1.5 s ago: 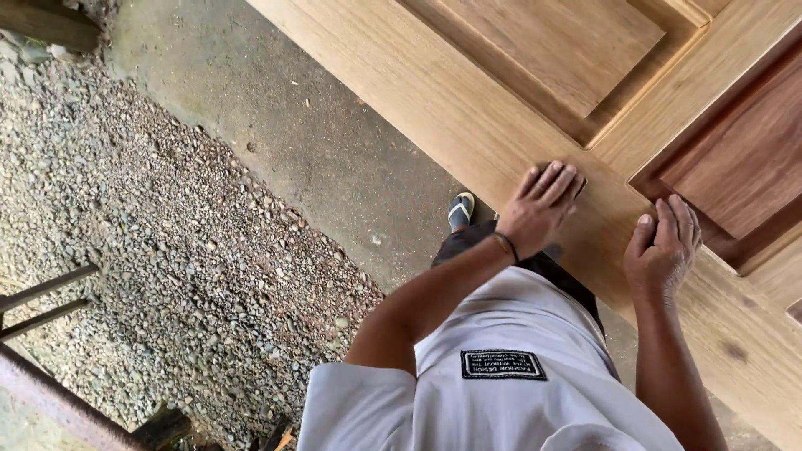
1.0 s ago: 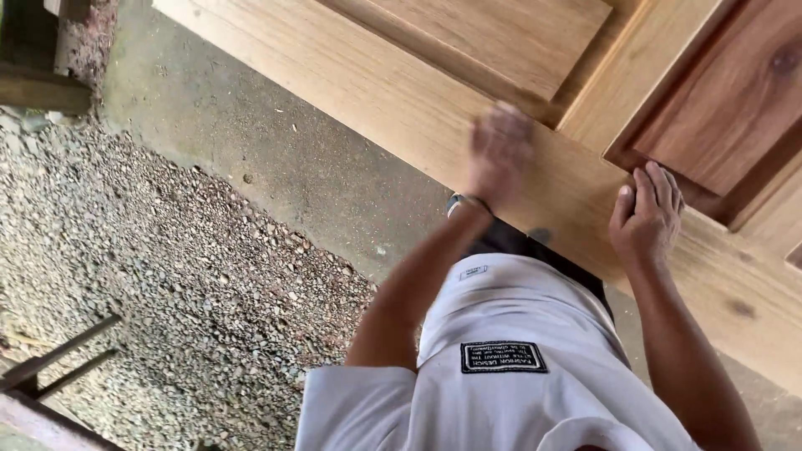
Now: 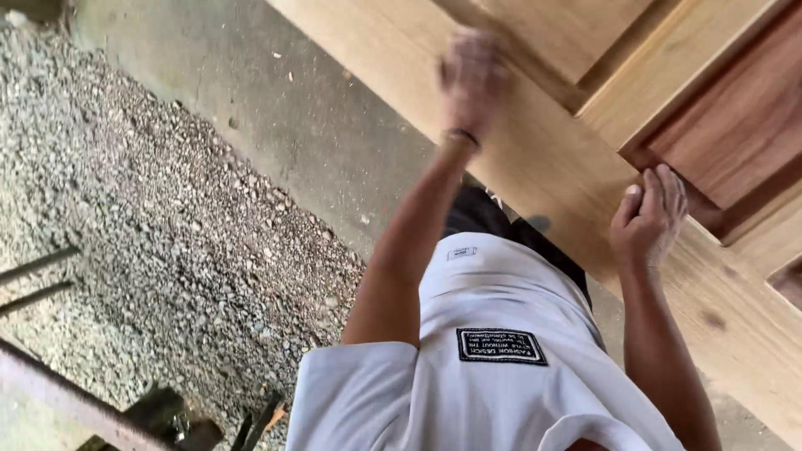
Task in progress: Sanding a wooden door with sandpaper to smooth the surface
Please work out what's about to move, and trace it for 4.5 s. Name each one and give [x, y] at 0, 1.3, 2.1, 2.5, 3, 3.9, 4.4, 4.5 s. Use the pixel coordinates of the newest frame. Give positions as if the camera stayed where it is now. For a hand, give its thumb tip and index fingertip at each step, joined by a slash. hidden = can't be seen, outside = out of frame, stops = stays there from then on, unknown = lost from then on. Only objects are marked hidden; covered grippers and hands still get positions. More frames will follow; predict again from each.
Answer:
dark folded sandpaper: [475, 56] [428, 21] [450, 48] outside outside [417, 59] [347, 11] [396, 62]
left hand: [503, 80]/[488, 43] [445, 33]/outside [463, 60]/[457, 21] outside outside [433, 70]/[418, 32] [371, 25]/outside [411, 75]/[395, 38]
right hand: [638, 187]/[647, 171] [608, 143]/[628, 144] [610, 144]/[617, 143] [611, 142]/[614, 140] [612, 147]/[616, 147] stops

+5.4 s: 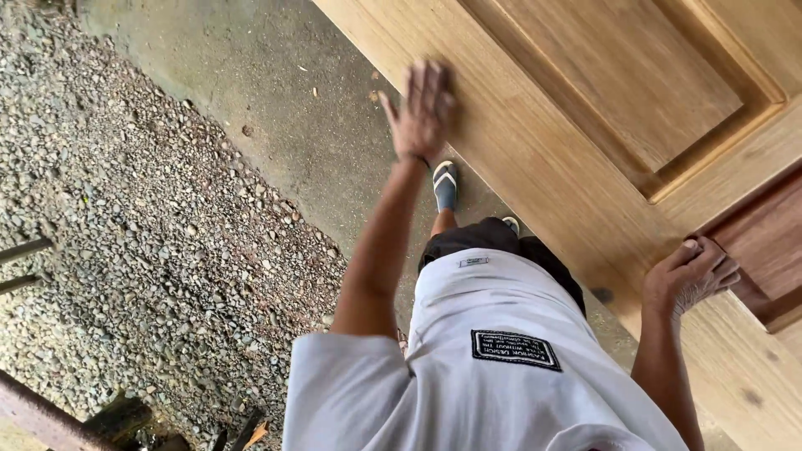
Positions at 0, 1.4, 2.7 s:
dark folded sandpaper: [432, 85] [506, 83] outside
left hand: [447, 101]/[439, 70] [520, 105]/[522, 70] outside
right hand: [694, 245]/[700, 243] [739, 299]/[764, 293] [725, 277]/[727, 282]

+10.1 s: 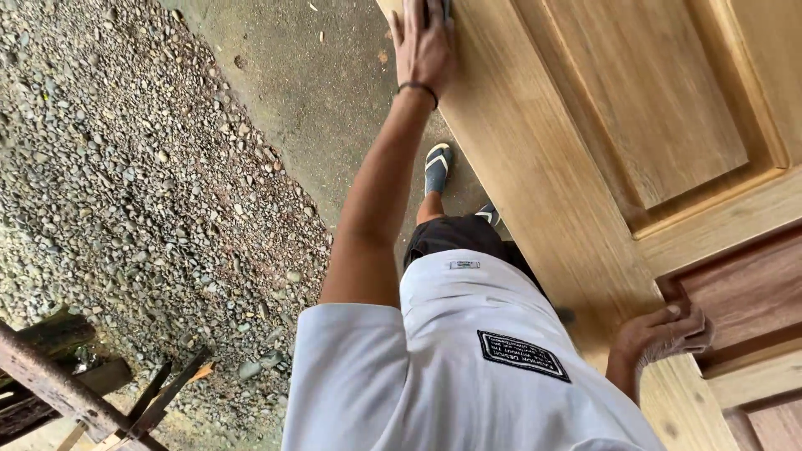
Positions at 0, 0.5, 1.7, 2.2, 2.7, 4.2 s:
dark folded sandpaper: [436, 10] [482, 91] outside outside outside outside
left hand: [453, 29]/outside [499, 111]/[496, 73] [454, 1]/outside outside outside [476, 24]/outside
right hand: [683, 311]/[694, 304] [678, 301]/[695, 300] [699, 267]/[697, 274] [735, 283]/[732, 292] [710, 307]/[708, 318] [668, 271]/[678, 274]

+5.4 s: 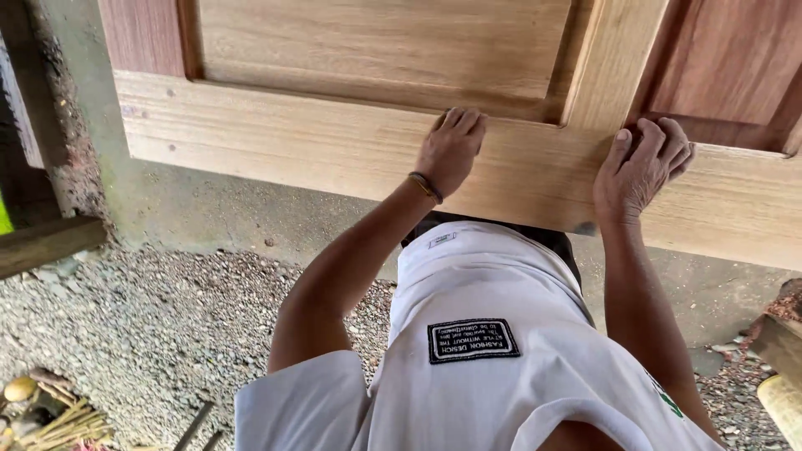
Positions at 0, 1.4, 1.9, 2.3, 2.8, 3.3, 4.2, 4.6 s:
dark folded sandpaper: [459, 123] [234, 93] [279, 92] [236, 88] [365, 102] [513, 117] [446, 106] [441, 104]
left hand: [484, 134]/[493, 121] [244, 96]/[254, 94] [286, 102]/[293, 94] [250, 116]/[254, 77] [371, 118]/[390, 97] [511, 138]/[533, 121] [454, 127]/[446, 88] [444, 123]/[431, 102]

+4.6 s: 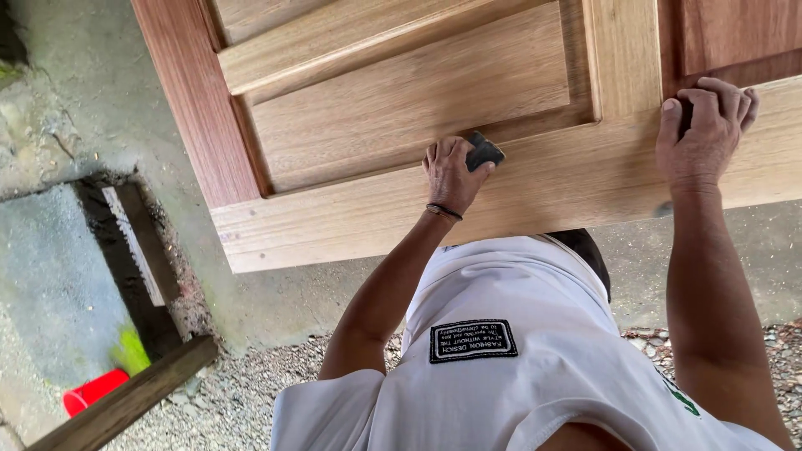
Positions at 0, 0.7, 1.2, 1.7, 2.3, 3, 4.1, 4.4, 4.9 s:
dark folded sandpaper: [481, 152] [453, 166] [456, 165] [448, 168] [464, 163] [470, 162] [473, 140] [483, 133] [541, 119]
small wooden sanding block: hidden hidden hidden [468, 179] [483, 164] [500, 149] [674, 153] [675, 149] [683, 139]
left hand: [489, 167]/[471, 154] [455, 181]/[461, 172] [468, 179]/[473, 166] [460, 204]/[463, 180] [449, 177]/[443, 175] [477, 177]/[485, 135] [473, 144]/[471, 140] [489, 141]/[482, 138] [552, 124]/[537, 129]
right hand: [673, 100]/[680, 97] [672, 106]/[665, 99] [474, 170]/[476, 160] [470, 187]/[468, 179] [472, 183]/[472, 179] [481, 163]/[481, 160] [658, 144]/[674, 122] [661, 144]/[678, 116] [665, 137]/[688, 110]

